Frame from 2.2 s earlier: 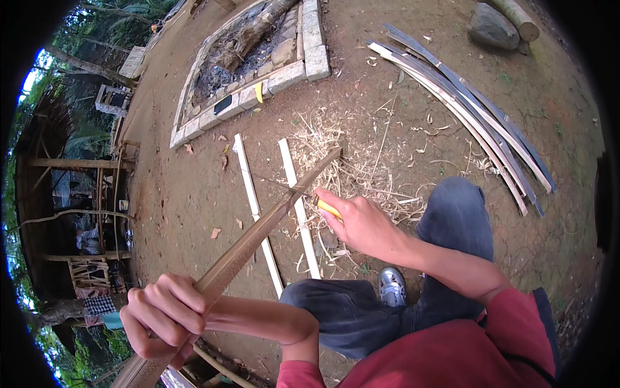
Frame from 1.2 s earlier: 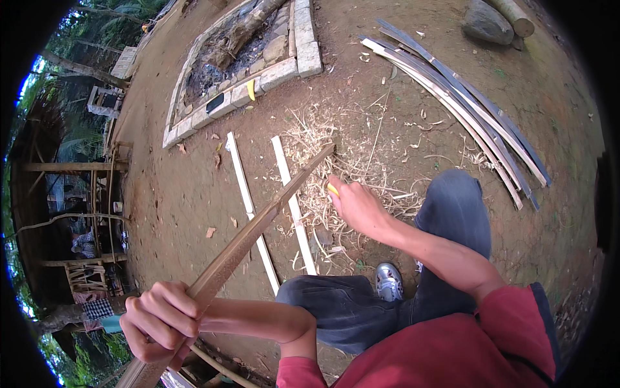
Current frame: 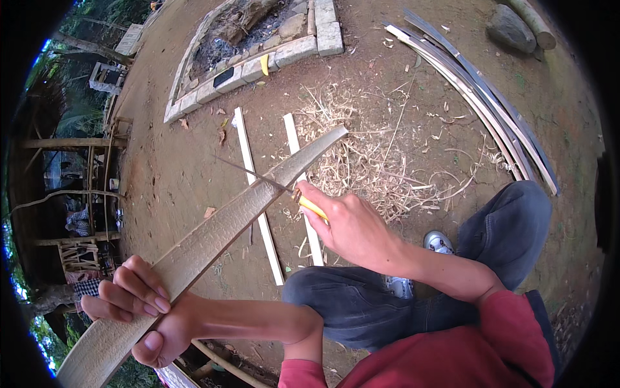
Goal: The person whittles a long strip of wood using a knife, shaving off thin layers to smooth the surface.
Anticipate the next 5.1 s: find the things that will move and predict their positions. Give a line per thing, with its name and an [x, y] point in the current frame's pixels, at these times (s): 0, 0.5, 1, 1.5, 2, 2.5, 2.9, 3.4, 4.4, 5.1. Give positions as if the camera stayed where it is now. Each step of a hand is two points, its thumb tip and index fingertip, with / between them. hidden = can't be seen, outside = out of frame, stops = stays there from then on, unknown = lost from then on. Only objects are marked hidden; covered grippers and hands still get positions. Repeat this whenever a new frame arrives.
long wide bamboo strip: [225, 225] [233, 227] [239, 224] [233, 246] [245, 257] [252, 262] [260, 258] [248, 250] [245, 247] [235, 253]
yellow-handled knife: [294, 193] [318, 170] [309, 177] [338, 176] [316, 220] [332, 192] [344, 183] [333, 182] [348, 175] [320, 188]
left hand: [147, 333]/[123, 318] [150, 343]/[124, 329] [154, 352]/[126, 338] [141, 372]/[114, 353] outside/[123, 380] outside outside outside/[119, 382] outside/[116, 371] [144, 387]/[115, 365]
right hand: [310, 211]/[305, 186] [326, 185]/[325, 167] [325, 190]/[320, 171] [346, 187]/[345, 178] [335, 237]/[328, 205] [342, 209]/[339, 187] [353, 199]/[351, 184] [342, 196]/[339, 181] [353, 187]/[352, 174] [336, 198]/[331, 179]

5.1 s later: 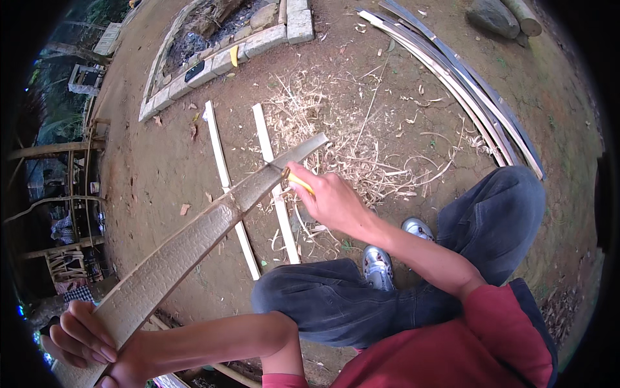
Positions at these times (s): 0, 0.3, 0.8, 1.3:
yellow-handled knife: [286, 173] [291, 165] [279, 181] [311, 158]
right hand: [303, 182]/[298, 162] [303, 178]/[300, 162] [296, 192]/[292, 176] [322, 172]/[323, 162]

